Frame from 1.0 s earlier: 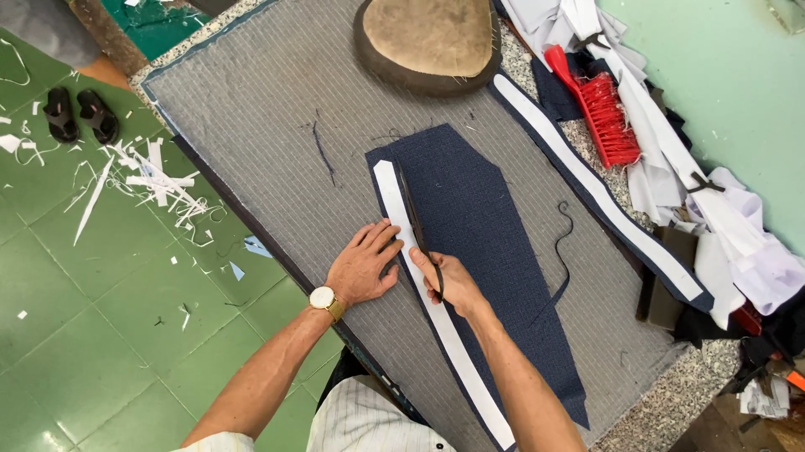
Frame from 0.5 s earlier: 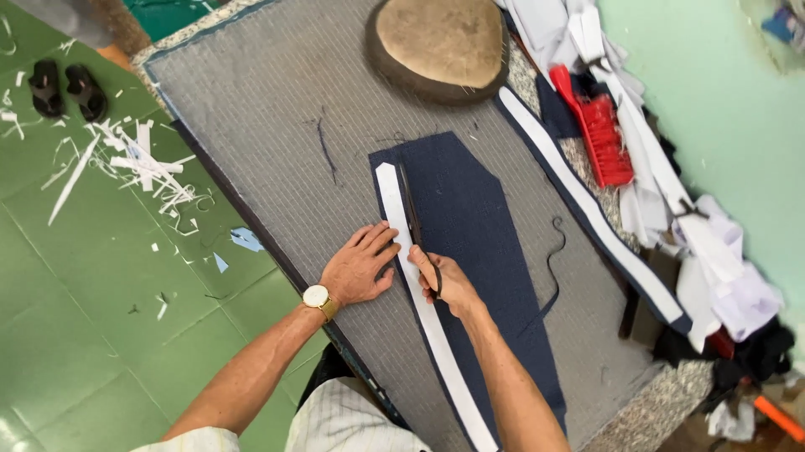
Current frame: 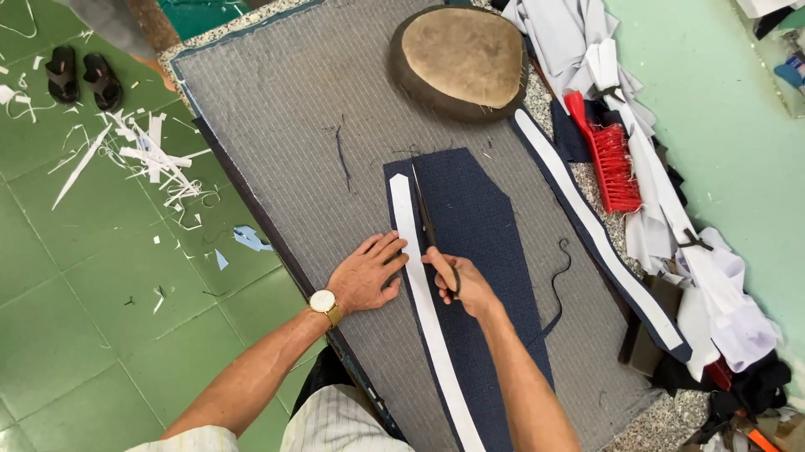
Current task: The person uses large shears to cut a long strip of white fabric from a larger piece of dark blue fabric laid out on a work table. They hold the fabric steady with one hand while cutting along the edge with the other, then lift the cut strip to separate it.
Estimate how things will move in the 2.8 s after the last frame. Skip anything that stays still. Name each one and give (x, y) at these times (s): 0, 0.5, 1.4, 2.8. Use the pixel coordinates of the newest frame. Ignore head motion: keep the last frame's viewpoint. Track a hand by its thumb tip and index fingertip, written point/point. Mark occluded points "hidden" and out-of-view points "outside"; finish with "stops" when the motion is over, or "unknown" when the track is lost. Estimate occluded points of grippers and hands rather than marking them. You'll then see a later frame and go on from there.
large black tailor's shears: (429, 231) (470, 224) (464, 187) (565, 446)
left hand: (399, 282)/(409, 257) (402, 279)/(412, 254) (400, 277)/(411, 252) (244, 221)/(213, 240)
right hand: (429, 247)/(425, 267) (469, 248)/(481, 247) (469, 225)/(489, 196) outside

